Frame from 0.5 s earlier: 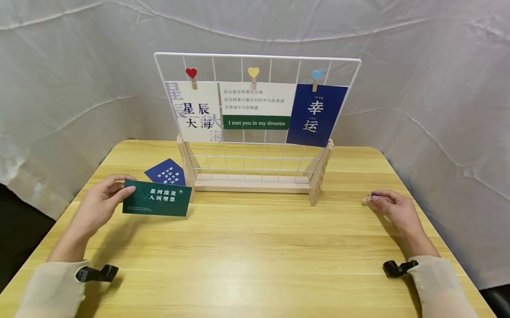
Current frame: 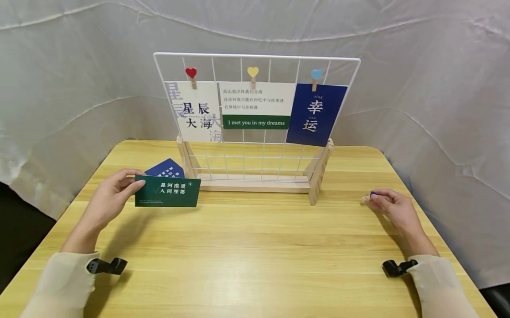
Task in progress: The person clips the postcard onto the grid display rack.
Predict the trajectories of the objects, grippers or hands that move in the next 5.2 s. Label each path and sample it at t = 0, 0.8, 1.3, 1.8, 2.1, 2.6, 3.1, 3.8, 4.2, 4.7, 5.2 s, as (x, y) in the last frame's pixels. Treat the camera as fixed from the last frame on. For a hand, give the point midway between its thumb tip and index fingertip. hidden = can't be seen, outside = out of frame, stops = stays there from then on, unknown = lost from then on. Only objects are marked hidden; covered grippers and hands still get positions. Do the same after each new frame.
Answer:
green postcard with white text: (167, 192) (181, 183) (192, 180) (203, 176) (208, 174) (214, 167) (220, 162) (222, 161) (221, 158) stops
dark blue heart clothespin: (367, 197) (365, 191) (355, 186) (339, 180) (329, 179) (310, 173) (289, 162) (263, 156) (256, 148) (242, 144) (231, 140)
left hand: (146, 178) (159, 171) (170, 167) (182, 164) (188, 161) (192, 155) (198, 152) (200, 152) (200, 148) stops
right hand: (374, 194) (370, 190) (359, 183) (344, 176) (333, 176) (313, 170) (291, 161) (266, 153) (258, 146) (243, 140) (232, 135)

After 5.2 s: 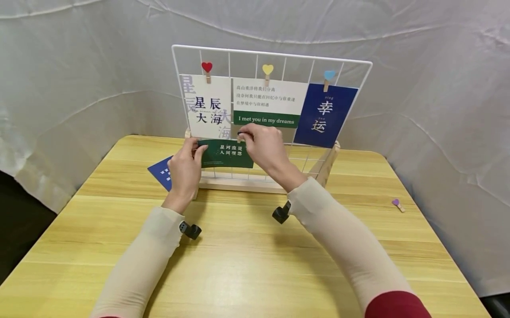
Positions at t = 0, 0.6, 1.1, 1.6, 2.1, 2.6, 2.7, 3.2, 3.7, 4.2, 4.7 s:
left hand: (205, 143) (204, 142) (204, 143) (204, 142) (203, 143) (216, 154) (217, 155) (214, 162) (205, 166) (193, 166) (180, 166)
right hand: (241, 133) (233, 134) (233, 131) (234, 131) (247, 139) (264, 149) (268, 150) (286, 156) (308, 166) (328, 172) (349, 176)

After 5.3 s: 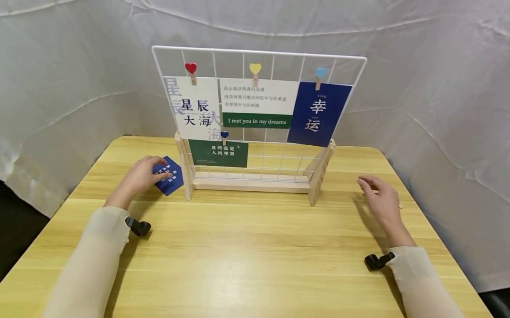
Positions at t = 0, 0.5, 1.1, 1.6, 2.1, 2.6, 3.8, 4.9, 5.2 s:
blue postcard with four lines of text: (168, 177) (168, 176) (167, 176) (167, 176) (165, 179) (162, 181) (153, 191) (156, 196) (160, 197)
purple heart clothespin: hidden hidden hidden (394, 199) (396, 200) (395, 200) (390, 197) (381, 193) (377, 192)
left hand: (171, 169) (177, 169) (181, 170) (178, 173) (177, 174) (174, 174) (168, 180) stops
right hand: (361, 179) (380, 180) (395, 187) (398, 194) (397, 196) (396, 197) (390, 192) (381, 190) (379, 189)

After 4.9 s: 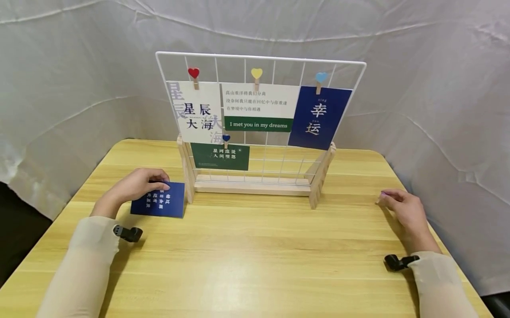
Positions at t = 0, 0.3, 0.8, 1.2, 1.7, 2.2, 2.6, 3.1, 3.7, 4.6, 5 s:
blue postcard with four lines of text: (159, 199) (162, 200) (176, 199) (185, 199) (197, 196) (208, 193) (221, 188) (233, 185) (246, 178) (259, 169) (262, 168)
purple heart clothespin: (382, 196) (378, 195) (373, 194) (367, 193) (358, 194) (346, 189) (338, 185) (325, 179) (309, 170) (292, 154) (286, 148)
left hand: (170, 186) (172, 186) (181, 186) (188, 186) (200, 185) (211, 182) (220, 178) (230, 175) (238, 169) (247, 162) (251, 161)
right hand: (382, 193) (380, 192) (374, 190) (369, 189) (359, 190) (347, 184) (339, 181) (329, 175) (312, 167) (295, 151) (289, 146)

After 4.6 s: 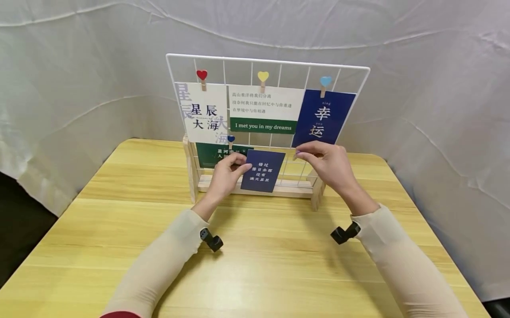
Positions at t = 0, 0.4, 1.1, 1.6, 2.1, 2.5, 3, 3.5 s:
purple heart clothespin: (296, 155) (289, 150) (281, 145) (278, 145) stops
right hand: (299, 153) (293, 148) (283, 141) (279, 141) stops

